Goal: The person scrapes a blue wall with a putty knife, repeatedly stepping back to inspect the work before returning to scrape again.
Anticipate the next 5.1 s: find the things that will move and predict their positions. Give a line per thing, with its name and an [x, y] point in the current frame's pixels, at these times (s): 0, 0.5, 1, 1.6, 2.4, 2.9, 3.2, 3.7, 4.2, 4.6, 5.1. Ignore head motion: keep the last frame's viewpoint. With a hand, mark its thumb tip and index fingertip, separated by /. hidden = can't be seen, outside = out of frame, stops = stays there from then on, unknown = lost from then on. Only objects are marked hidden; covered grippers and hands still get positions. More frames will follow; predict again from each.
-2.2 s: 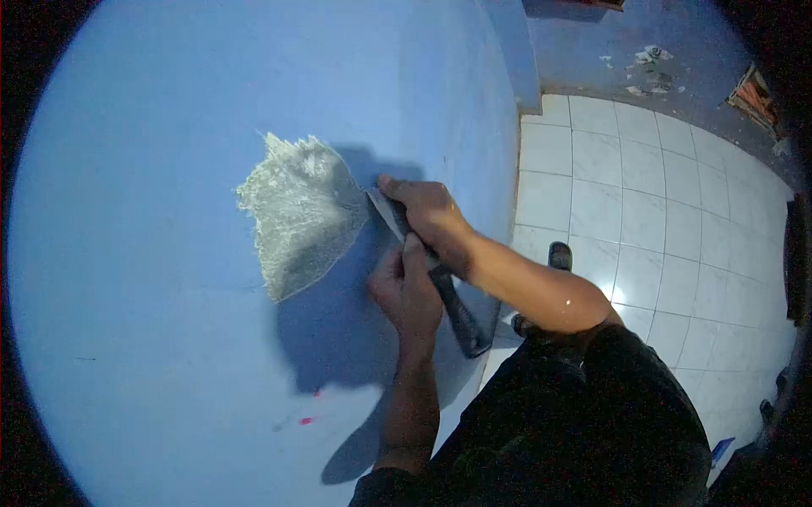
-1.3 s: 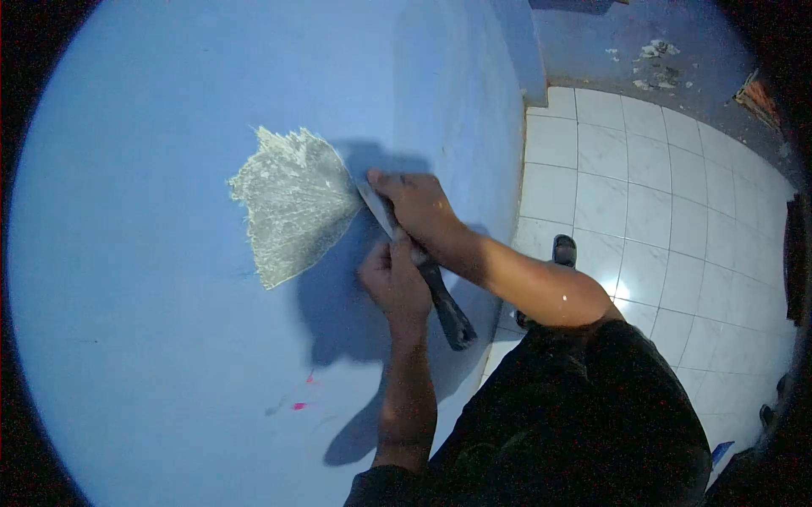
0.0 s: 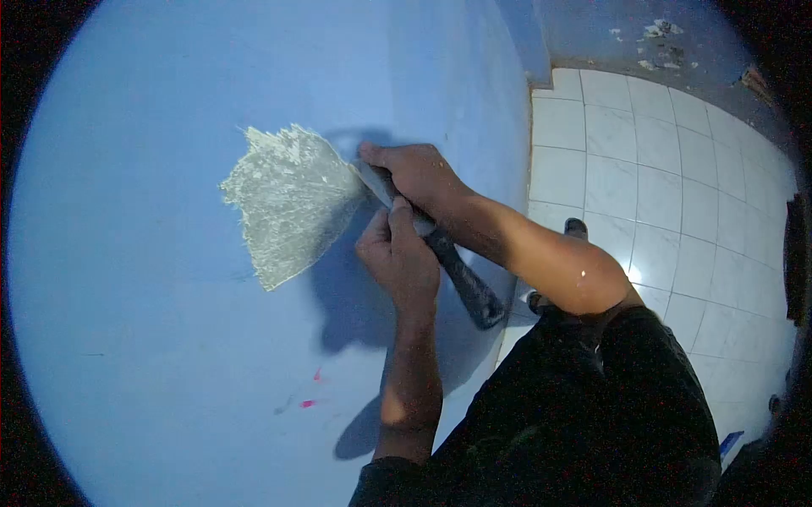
putty knife with black handle: [429, 232] [421, 239] [422, 242] [420, 235] [412, 225] [412, 233] [418, 237] [462, 244] [499, 320] [537, 322] [575, 278]
left hand: [392, 205]/[411, 223] [390, 204]/[412, 220] [386, 205]/[412, 221] [391, 198]/[412, 216] [384, 201]/[406, 216] [379, 204]/[403, 212] [386, 203]/[411, 214] [451, 223]/[457, 226] [504, 296]/[509, 303] [532, 308]/[538, 315] [570, 265]/[569, 273]
right hand: [367, 152]/[382, 183] [362, 149]/[376, 172] [356, 161]/[368, 184] [360, 151]/[375, 183] [358, 143]/[373, 179] [360, 151]/[371, 186] [363, 154]/[369, 183] [412, 154]/[431, 187] [648, 351]/[649, 350] [657, 224]/[653, 227] [690, 265]/[682, 259]

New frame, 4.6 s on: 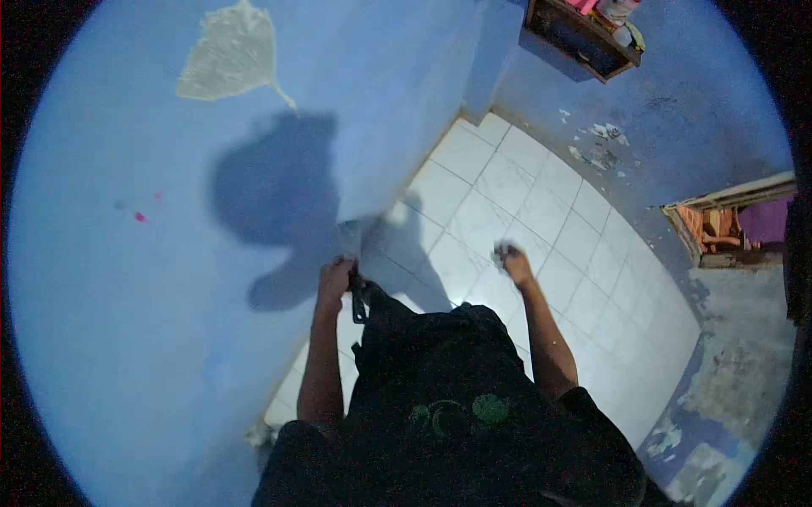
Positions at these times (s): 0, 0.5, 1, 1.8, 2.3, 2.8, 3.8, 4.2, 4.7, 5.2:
putty knife with black handle: [354, 271] [400, 244] [446, 158] [457, 132] [354, 91] [327, 76] [324, 80] [329, 75] [326, 84] [327, 84]
left hand: [354, 256]/[357, 266] [400, 230]/[397, 239] [446, 138]/[441, 154] [447, 131]/[464, 136] [318, 97]/[336, 88] [282, 91]/[305, 77] [275, 98]/[298, 82] [273, 92]/[301, 74] [277, 97]/[302, 80] [279, 95]/[298, 81]
right hand: [499, 248]/[495, 251] [519, 292]/[513, 287] [543, 219]/[542, 212] [486, 138]/[473, 147] [400, 102]/[387, 95] [371, 74]/[352, 69] [363, 84]/[351, 80] [364, 79]/[351, 75] [366, 88]/[354, 86] [366, 92]/[356, 86]

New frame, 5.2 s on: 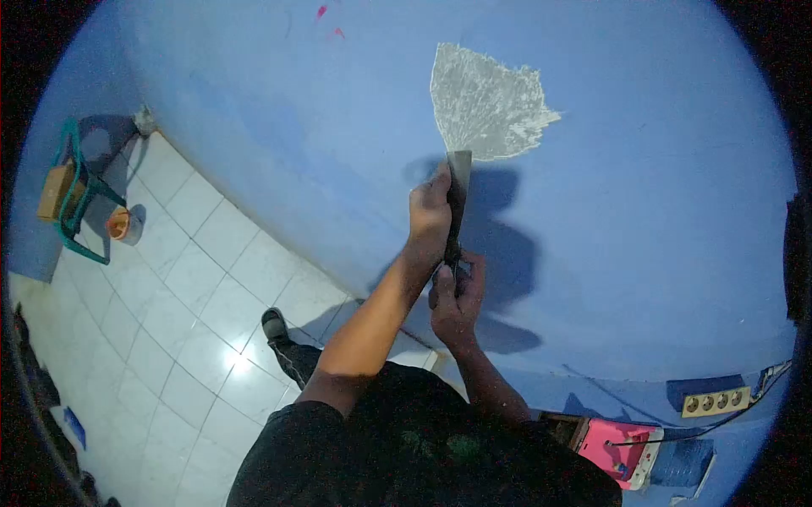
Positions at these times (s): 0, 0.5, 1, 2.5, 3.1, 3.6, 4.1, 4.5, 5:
putty knife with black handle: [454, 228] [454, 221] [450, 225] [458, 224] [451, 224] [449, 217] [446, 202] [446, 208] [407, 247]
left hand: [444, 175]/[460, 195] [441, 168]/[459, 190] [442, 165]/[457, 194] [445, 176]/[462, 210] [445, 170]/[459, 205] [438, 161]/[456, 199] [437, 148]/[454, 186] [437, 156]/[453, 197] [380, 203]/[396, 219]
right hand: [443, 271]/[451, 260] [444, 264]/[453, 254] [435, 265]/[447, 256] [456, 267]/[462, 254] [447, 264]/[453, 251] [440, 258]/[449, 243] [442, 248]/[449, 234] [444, 252]/[453, 239] [414, 289]/[421, 274]

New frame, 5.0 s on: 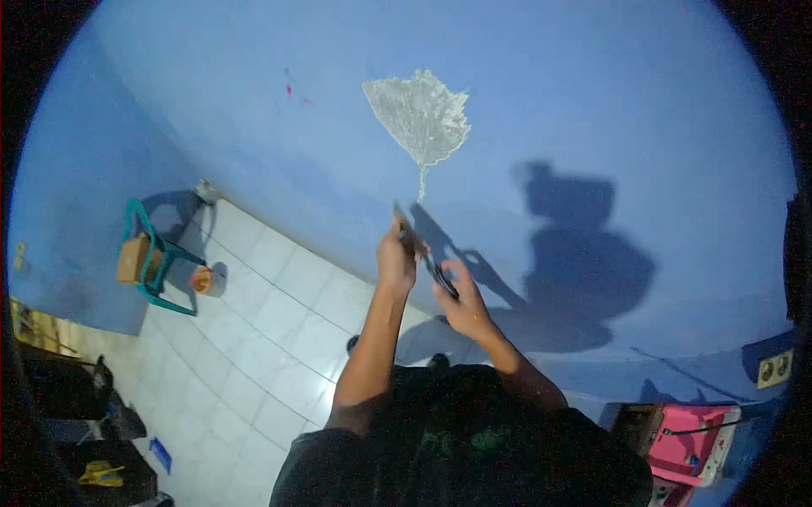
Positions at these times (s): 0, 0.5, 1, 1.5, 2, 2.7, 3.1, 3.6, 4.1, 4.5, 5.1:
putty knife with black handle: [424, 251] [461, 315] [387, 329] [358, 175] [311, 138] [318, 125] [326, 128] [308, 130] [321, 136] [315, 133] [312, 133]
left hand: [393, 219]/[409, 229] [332, 381]/[333, 381] [296, 319]/[297, 318] [360, 162]/[353, 174] [324, 126]/[315, 139] [326, 112]/[326, 121] [330, 110]/[329, 119] [320, 115]/[313, 128] [331, 114]/[325, 124] stops
right hand: [436, 287]/[443, 273] [468, 330]/[466, 329] [391, 344]/[396, 347] [346, 203]/[340, 200] [356, 117]/[348, 118] [372, 102]/[360, 103] [384, 104]/[374, 106] [369, 102]/[358, 109] [387, 105]/[385, 120] [377, 95]/[368, 107] [370, 93]/[359, 104]

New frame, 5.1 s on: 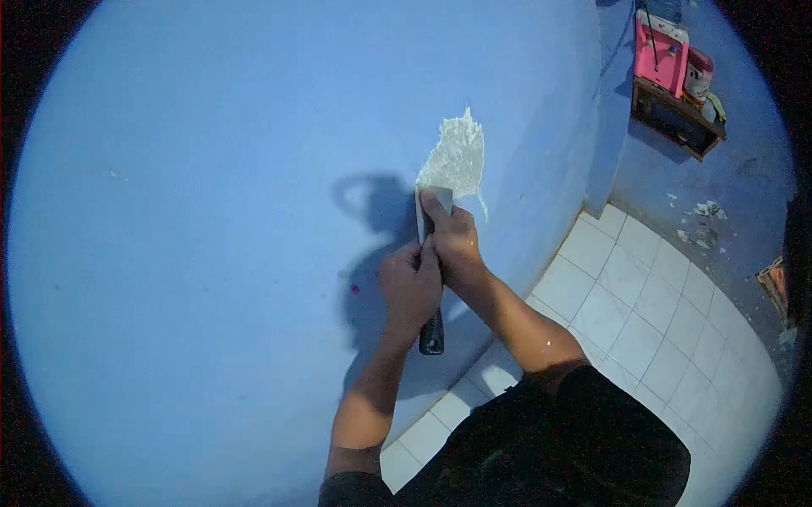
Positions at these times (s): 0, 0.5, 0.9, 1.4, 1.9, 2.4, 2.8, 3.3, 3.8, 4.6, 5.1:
putty knife with black handle: [433, 267] [433, 256] [436, 250] [438, 260] [438, 246] [442, 251] [444, 247] [440, 255] [451, 232] [455, 231] [459, 223]
left hand: [431, 241]/[429, 257] [430, 230]/[431, 248] [429, 225]/[431, 242] [433, 223]/[432, 245] [435, 211]/[435, 231] [438, 218]/[435, 240] [440, 206]/[434, 230] [439, 213]/[435, 233] [442, 190]/[446, 212] [445, 187]/[445, 211] [450, 182]/[446, 204]
right hand: [429, 187]/[421, 212] [433, 179]/[422, 202] [437, 170]/[422, 197] [434, 172]/[427, 198] [439, 165]/[429, 191] [442, 170]/[428, 193] [440, 166]/[433, 185] [441, 164]/[432, 187] [447, 146]/[440, 167] stops

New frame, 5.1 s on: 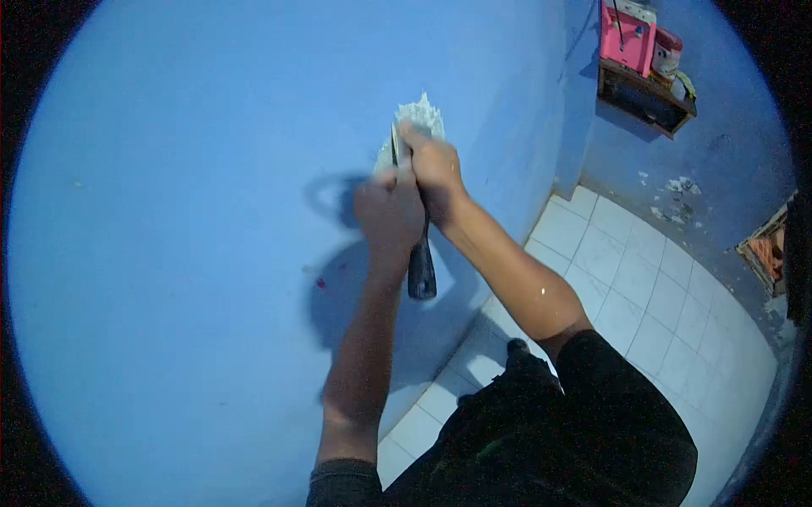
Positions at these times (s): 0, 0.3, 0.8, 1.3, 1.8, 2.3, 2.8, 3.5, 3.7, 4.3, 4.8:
putty knife with black handle: [419, 209] [404, 232] [409, 236] [409, 235] [413, 231] [413, 240] [410, 228] [464, 406] [460, 439] [526, 411] [613, 324]
left hand: [405, 169]/[404, 192] [393, 192]/[391, 209] [394, 195]/[402, 211] [395, 190]/[398, 214] [398, 194]/[398, 209] [394, 189]/[397, 213] [397, 182]/[394, 197] [456, 392]/[460, 395] [453, 423]/[458, 426] [515, 390]/[524, 399] [606, 308]/[609, 311]
right hand: [405, 131]/[396, 157] [393, 149]/[386, 168] [394, 150]/[391, 174] [396, 148]/[391, 175] [398, 145]/[391, 171] [397, 152]/[391, 182] [397, 140]/[390, 166] [584, 373]/[586, 374] [621, 444]/[625, 442] [619, 401]/[623, 402] [655, 322]/[653, 328]

